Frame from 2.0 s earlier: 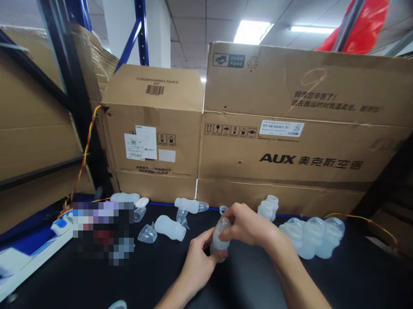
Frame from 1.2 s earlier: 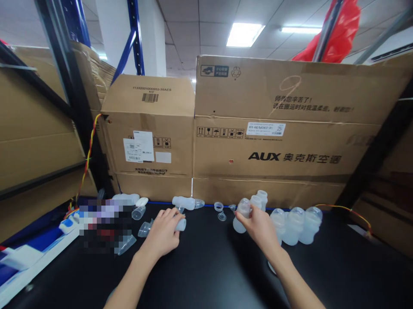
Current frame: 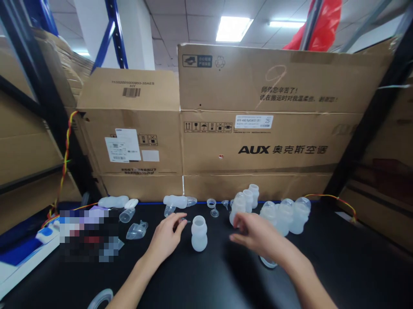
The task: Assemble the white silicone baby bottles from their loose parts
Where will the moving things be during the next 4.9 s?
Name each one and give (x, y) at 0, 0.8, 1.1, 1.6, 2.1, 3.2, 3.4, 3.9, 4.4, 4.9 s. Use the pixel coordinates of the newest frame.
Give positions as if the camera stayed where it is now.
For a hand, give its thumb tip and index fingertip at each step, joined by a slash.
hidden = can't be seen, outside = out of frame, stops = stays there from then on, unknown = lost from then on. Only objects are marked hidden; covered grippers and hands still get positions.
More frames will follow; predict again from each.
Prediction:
white silicone baby bottle: (199, 233) (199, 233) (199, 233) (199, 233) (199, 233) (194, 237) (191, 244) (199, 248) (192, 251) (206, 247)
translucent screw collar: hidden (204, 256) (215, 240) (212, 263) (212, 271) (211, 235) (209, 236) (219, 248) (212, 242) (222, 240)
clear silicone nipple: (186, 221) (179, 221) (202, 253) (212, 262) (212, 271) (217, 230) (216, 231) (216, 237) (217, 243) (218, 237)
left hand: (183, 221)/(186, 217) (182, 220)/(181, 218) (208, 260)/(206, 254) (212, 269)/(208, 252) (210, 257)/(213, 265) (194, 236)/(203, 246) (193, 234)/(202, 260) (211, 261)/(212, 238) (199, 238)/(210, 246) (212, 256)/(213, 233)
right hand: (234, 239)/(235, 232) (201, 269)/(206, 254) (215, 250)/(211, 239) (218, 277)/(207, 258) (218, 286)/(216, 271) (216, 248)/(208, 227) (216, 248)/(208, 226) (212, 235)/(215, 237) (212, 256)/(213, 241) (215, 223)/(224, 244)

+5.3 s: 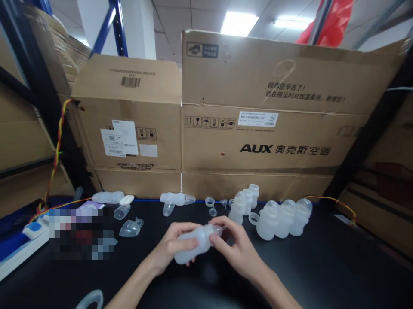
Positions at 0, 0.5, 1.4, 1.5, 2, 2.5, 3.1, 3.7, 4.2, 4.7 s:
white silicone baby bottle: (194, 244) (206, 232) (244, 232) (247, 227) (251, 225) stops
translucent screw collar: (210, 235) (221, 227) (250, 219) (253, 215) stops
clear silicone nipple: (218, 231) (227, 225) (243, 216) (245, 216) (253, 211) stops
translucent screw collar: (210, 202) (210, 202) (210, 202) (210, 202) (209, 201) (196, 225) (203, 241) (210, 250) (207, 251) (205, 246)
clear silicone nipple: (212, 211) (212, 211) (212, 211) (212, 211) hidden hidden (203, 240) (209, 249) (206, 250) (204, 244)
clear bottle cap: (168, 209) (168, 209) (193, 216) (194, 211) (189, 204) stops
left hand: (199, 238)/(205, 227) (206, 241)/(207, 218) (186, 231)/(191, 210) (188, 231)/(193, 211) (187, 226)/(186, 204) (189, 238)/(196, 217) (208, 236)/(207, 225) (210, 246)/(215, 246) (206, 235)/(209, 240) (175, 206)/(180, 191)
right hand: (211, 233)/(214, 222) (217, 221)/(222, 226) (242, 212)/(253, 214) (245, 210)/(258, 215) (203, 218)/(199, 204) (206, 240)/(194, 238) (207, 253)/(203, 232) (213, 261)/(210, 247) (210, 259)/(207, 251) (208, 261)/(207, 244)

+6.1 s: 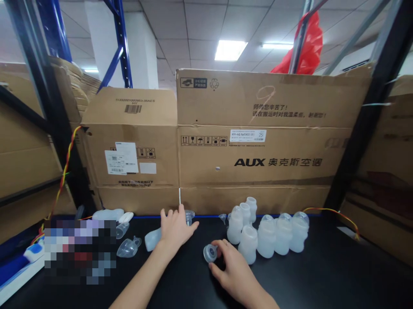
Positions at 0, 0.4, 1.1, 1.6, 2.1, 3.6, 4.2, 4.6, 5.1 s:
white silicone baby bottle: (154, 239) (172, 219) (172, 219) (147, 218) (194, 255) (189, 263) (193, 254) (192, 261) (195, 270)
translucent screw collar: (210, 253) (208, 252) (205, 254) (203, 256) (216, 238) (218, 258) (220, 248) (217, 255) (208, 255)
clear silicone nipple: (211, 251) (209, 249) (205, 251) (203, 252) (218, 237) (224, 261) (226, 246) (219, 248) (209, 251)
clear bottle cap: (189, 218) (229, 204) (253, 230) (250, 227) stops
clear bottle cap: (127, 249) (127, 249) (127, 249) (127, 249) (127, 249) (127, 249) (147, 243) (159, 240) (176, 235)
left hand: (191, 223)/(184, 211) (232, 212)/(232, 205) (263, 246)/(255, 229) (179, 217)/(180, 209) (208, 261)/(206, 243) (199, 258)/(204, 248) (146, 248)/(162, 233) (131, 260)/(144, 250) (179, 235)/(185, 228)
right hand: (215, 266)/(211, 250) (213, 266)/(208, 248) (214, 269)/(209, 251) (207, 268)/(206, 255) (219, 243)/(221, 237) (205, 256)/(210, 235) (214, 242)/(220, 243) (208, 251)/(210, 246) (191, 268)/(197, 260)

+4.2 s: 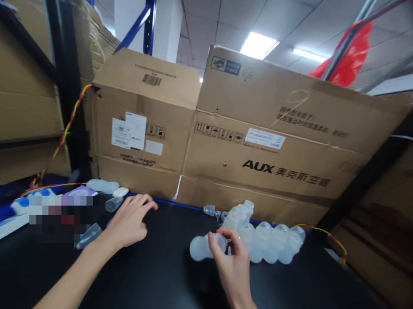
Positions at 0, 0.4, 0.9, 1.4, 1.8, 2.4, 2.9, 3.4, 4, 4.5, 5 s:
white baby bottle with nipple: (232, 220) (232, 220) (232, 220) (232, 220) (232, 220) (232, 220) (232, 220) (279, 238) hidden hidden hidden
white silicone baby bottle: (245, 236) (245, 236) (245, 236) (245, 236) (245, 236) (245, 236) (249, 239) (288, 266) (326, 270) (321, 278) hidden
white silicone baby bottle: (205, 246) (204, 253) (203, 262) (201, 251) (204, 251) (213, 262) (359, 277) (337, 228) (374, 245) (362, 243) hidden
white silicone baby bottle: hidden hidden hidden hidden hidden hidden hidden (290, 218) (290, 218) (294, 225) (239, 222)
bunch of capped baby bottles: (276, 244) (276, 244) (276, 244) (276, 244) (276, 244) (276, 244) (276, 244) (294, 254) (329, 261) (320, 267) (334, 261)
translucent screw collar: (219, 243) (215, 249) (206, 248) (202, 242) (202, 247) (209, 256) (352, 275) hidden hidden hidden hidden
clear silicone nipple: (226, 243) (218, 243) (207, 243) (204, 238) hidden hidden hidden hidden hidden hidden hidden
clear bottle cap: (145, 221) (158, 221) (176, 221) (203, 238) (204, 243) (211, 251) (358, 270) (335, 233) (379, 249) (351, 242) hidden
left hand: (143, 225)/(161, 215) (126, 234)/(140, 227) (179, 221)/(186, 216) (204, 245)/(203, 227) (209, 252)/(210, 233) (198, 258)/(205, 238) (245, 255)/(223, 206) (294, 282)/(272, 233) (341, 293)/(306, 237) (272, 233)/(275, 224) (226, 230)/(228, 212)
right hand: (215, 236)/(220, 238) (207, 243)/(210, 239) (188, 256)/(194, 249) (179, 261)/(189, 248) (183, 258)/(191, 252) (208, 269)/(207, 256) (332, 284)/(335, 284) (306, 235)/(298, 228) (341, 247)/(340, 247) (333, 248)/(337, 247) (342, 250)/(353, 246)

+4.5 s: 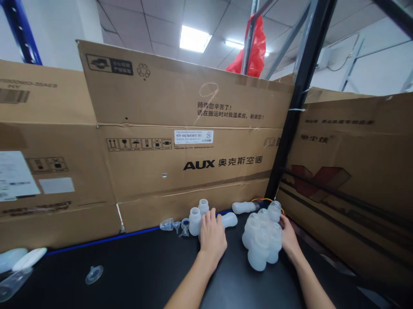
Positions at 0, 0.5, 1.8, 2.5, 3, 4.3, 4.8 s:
white silicone baby bottle: (226, 221) (153, 259) (125, 273) (129, 267) (121, 269) (124, 259) (124, 259)
open white bottle body: (195, 221) (195, 221) (182, 219) (192, 224) stops
open white bottle body: (204, 208) (204, 208) (196, 216) (216, 218) stops
translucent screw collar: (203, 239) (203, 239) hidden (201, 242) (155, 272) (146, 287) (165, 280)
left hand: (220, 230)/(222, 218) (157, 263)/(158, 240) (125, 283)/(129, 256) (126, 279)/(127, 256) (127, 293)/(115, 260) (141, 304)/(147, 279) (163, 289)/(165, 258)
right hand: (267, 219)/(271, 214) (260, 229)/(269, 219) (190, 228)/(194, 211) (198, 229)/(202, 223) (153, 267)/(157, 255) (165, 268)/(165, 271) (161, 274)/(162, 272)

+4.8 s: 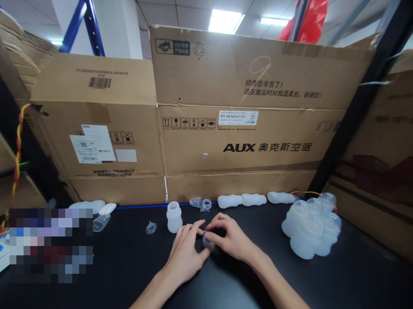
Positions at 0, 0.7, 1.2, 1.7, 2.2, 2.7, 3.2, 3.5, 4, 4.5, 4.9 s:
white silicone baby bottle: (174, 217) (174, 217) (174, 217) (207, 242) (209, 247) (192, 228) (193, 231) (191, 232) (172, 262) (177, 258) (173, 260)
translucent screw collar: (208, 241) (207, 243) (209, 243) (218, 224) (207, 240) (202, 217) (209, 234) (209, 226) (193, 254) (196, 248) (193, 255)
clear silicone nipple: (208, 239) (208, 241) (210, 240) (220, 220) (207, 235) (203, 211) (211, 234) (212, 226) (201, 254) (204, 247) (201, 253)
left hand: (207, 247)/(207, 224) (213, 250)/(212, 244) (180, 220)/(160, 202) (212, 256)/(210, 234) (215, 264)/(213, 247) (199, 233)/(199, 222) (198, 236)/(199, 225) (192, 242)/(195, 224) (181, 241)/(180, 271) (184, 250)/(188, 262) (180, 246)/(184, 262)
right hand: (207, 234)/(206, 234) (229, 204)/(228, 209) (209, 236)/(211, 238) (224, 213)/(221, 212) (209, 231)/(205, 232) (205, 230)/(214, 207) (204, 244)/(206, 215) (212, 235)/(205, 223) (204, 257)/(185, 245) (192, 262)/(189, 247) (181, 282)/(184, 246)

